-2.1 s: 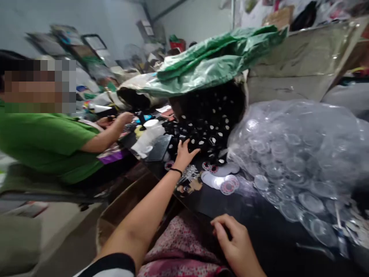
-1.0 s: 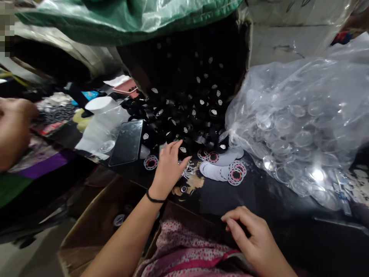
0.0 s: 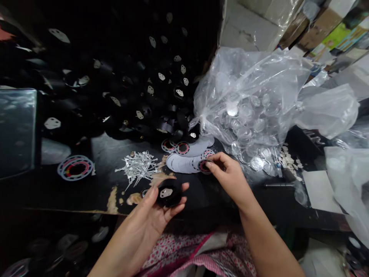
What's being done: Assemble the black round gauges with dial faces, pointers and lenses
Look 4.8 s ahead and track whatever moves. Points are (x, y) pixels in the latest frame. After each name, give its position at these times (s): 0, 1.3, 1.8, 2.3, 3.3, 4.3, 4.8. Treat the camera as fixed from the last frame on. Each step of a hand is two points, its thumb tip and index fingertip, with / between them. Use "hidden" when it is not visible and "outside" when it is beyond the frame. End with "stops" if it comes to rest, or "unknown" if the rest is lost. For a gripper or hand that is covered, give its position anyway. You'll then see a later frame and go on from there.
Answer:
black round gauge housing: (169, 192) (172, 192) (173, 196) (156, 191) (120, 181) (149, 176) (176, 183)
red and grey dial face: (206, 165) (171, 196) hidden hidden (115, 182) (147, 177) (177, 186)
left hand: (160, 181)/(175, 178) (177, 198)/(179, 182) (170, 202)/(173, 189) unknown
right hand: (205, 164)/(204, 162) (178, 189)/(182, 185) (171, 198)/(171, 187) (181, 181)/(173, 174) (166, 164)/(169, 163) (182, 183)/(183, 188) (184, 186)/(186, 193)

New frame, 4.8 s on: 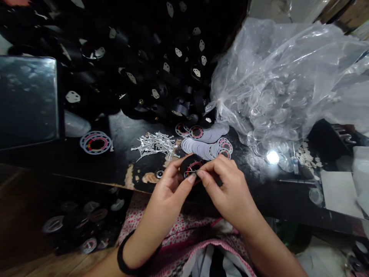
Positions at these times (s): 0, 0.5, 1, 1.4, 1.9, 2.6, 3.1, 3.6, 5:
black round gauge housing: (191, 167) (192, 171) (207, 176) (211, 176) (211, 174) (205, 170) (205, 166) (200, 165) hidden
red and grey dial face: (193, 170) (201, 173) (207, 175) (211, 175) (211, 173) (205, 170) (206, 170) (201, 166) hidden
white gauge pointer: (193, 173) (200, 174) (207, 174) (210, 174) (207, 172) (203, 169) (206, 170) (200, 165) hidden
thin metal press tool: (296, 182) (296, 182) (291, 180) hidden hidden (284, 168) (276, 160) stops
left hand: (195, 172)/(193, 161) (193, 178)/(190, 168) (197, 167)/(208, 167) (209, 170)/(216, 170) (213, 171)/(216, 170) (199, 166)/(205, 162) (206, 168)/(205, 160) (193, 165)/(194, 157) (120, 213)/(115, 191)
right hand: (200, 171)/(200, 178) (195, 174)/(199, 188) (307, 174)/(304, 169) (229, 172)/(222, 187) (229, 194)/(219, 204) (297, 168)/(288, 166) (213, 167)/(210, 171) (259, 137)/(252, 129) (210, 161)/(205, 170)

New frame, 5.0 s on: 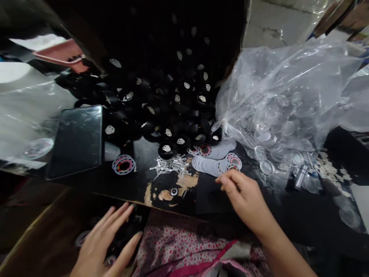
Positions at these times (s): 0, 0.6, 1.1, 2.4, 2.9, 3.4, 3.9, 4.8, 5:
black round gauge housing: (167, 150) (183, 179) (197, 203) (205, 189) (204, 190) (157, 190) (158, 181) (183, 182) (188, 185)
red and grey dial face: hidden hidden (234, 170) (208, 192) (205, 193) (158, 190) (159, 181) (184, 182) (188, 185)
white gauge pointer: hidden hidden hidden hidden hidden hidden (192, 176) (200, 187) (205, 184)
left hand: (139, 230)/(136, 208) (172, 160)/(163, 140) (204, 208)/(199, 191) (201, 189)/(206, 178) (206, 193)/(209, 180) (161, 189)/(162, 184) (160, 179)/(164, 174) (183, 181)/(189, 177) (186, 184)/(190, 175)
right hand: (217, 179)/(214, 188) (193, 189)/(191, 193) (229, 176)/(230, 163) (210, 186)/(210, 184) (208, 188)/(213, 185) (189, 172)/(190, 171) (198, 176)/(199, 178) (205, 184)/(204, 182) (207, 184)/(209, 187)

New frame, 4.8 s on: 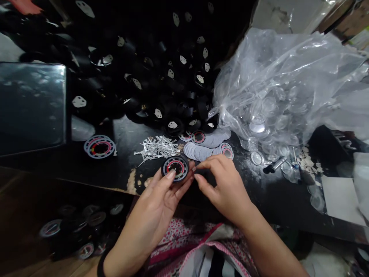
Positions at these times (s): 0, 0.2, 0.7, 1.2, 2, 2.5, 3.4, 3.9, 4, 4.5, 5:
thin metal press tool: (275, 164) (275, 164) (275, 164) (275, 164) (275, 164) (275, 164) (282, 167) (256, 169) (257, 167) hidden hidden
black round gauge housing: (175, 168) (181, 172) (197, 170) (195, 174) (196, 185) (191, 184) (209, 177) (213, 178) (215, 179) (218, 180) (219, 181)
red and grey dial face: (175, 168) (181, 172) (198, 173) (198, 179) hidden hidden (209, 177) (213, 178) (215, 178) (218, 180) (219, 181)
white gauge pointer: (193, 175) (198, 172) (198, 175) (197, 181) (197, 193) (203, 185) (208, 176) (212, 177) (214, 177) (216, 179) (218, 179)
left hand: (175, 168)/(182, 164) (178, 171)/(183, 162) (199, 172)/(196, 161) (203, 178)/(199, 171) (201, 194)/(198, 179) unknown
right hand: (198, 172)/(198, 170) (200, 171)/(202, 175) (205, 175)/(204, 181) (206, 181)/(205, 187) (206, 193)/(209, 203) (197, 191)/(201, 203) (277, 168)/(270, 158) (254, 172)/(251, 167) (253, 165)/(252, 163) (239, 171)/(230, 178) unknown

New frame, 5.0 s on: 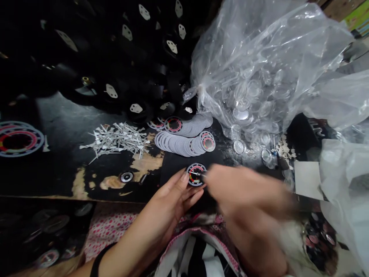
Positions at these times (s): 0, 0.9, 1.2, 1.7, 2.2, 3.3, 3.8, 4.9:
thin metal press tool: hidden (254, 160) (267, 168) stops
black round gauge housing: (197, 175) (193, 167) (189, 167) (183, 168) (193, 164) hidden hidden hidden
red and grey dial face: (197, 175) (194, 167) (190, 170) (184, 170) (193, 163) hidden hidden hidden
white gauge pointer: (195, 173) (193, 167) (190, 169) (185, 169) (192, 162) hidden hidden hidden
clear round lens: hidden hidden hidden (248, 147) (213, 151) hidden hidden hidden
black round gauge housing: hidden hidden hidden hidden hidden (129, 104) (129, 104) (161, 162)
red and grey dial face: hidden hidden hidden hidden hidden (212, 140) (212, 140) (199, 159)
left hand: (193, 172)/(197, 167) (186, 164)/(190, 161) (188, 169)/(187, 156) (181, 165)/(181, 157) (182, 162)/(192, 161) (68, 226)/(49, 192) (151, 133)/(149, 100) (155, 152)/(169, 145)

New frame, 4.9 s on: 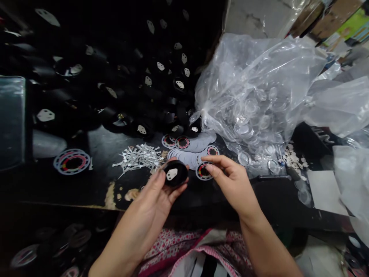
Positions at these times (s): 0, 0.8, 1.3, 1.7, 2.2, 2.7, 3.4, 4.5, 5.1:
black round gauge housing: (175, 174) (187, 182) (137, 186) (105, 175) (112, 173) (157, 171) (174, 176) (170, 192) (197, 185)
red and grey dial face: (205, 171) (192, 184) (143, 186) (118, 174) (129, 171) (166, 172) (180, 178) hidden (192, 186)
white gauge pointer: hidden hidden hidden hidden hidden (169, 175) (181, 181) (176, 198) (189, 186)
left hand: (170, 166)/(181, 161) (188, 184)/(191, 170) (148, 185)/(151, 174) (122, 173)/(127, 167) (134, 170)/(140, 162) (165, 170)/(164, 158) (183, 179)/(180, 169) (177, 197)/(172, 179) (190, 182)/(192, 183)
right hand: (206, 166)/(200, 161) (194, 175)/(198, 176) (171, 174)/(169, 176) (162, 162)/(165, 162) (160, 168)/(165, 166) (174, 176)/(175, 181) (186, 179)/(188, 187) (181, 192)/(188, 208) (303, 200)/(277, 211)

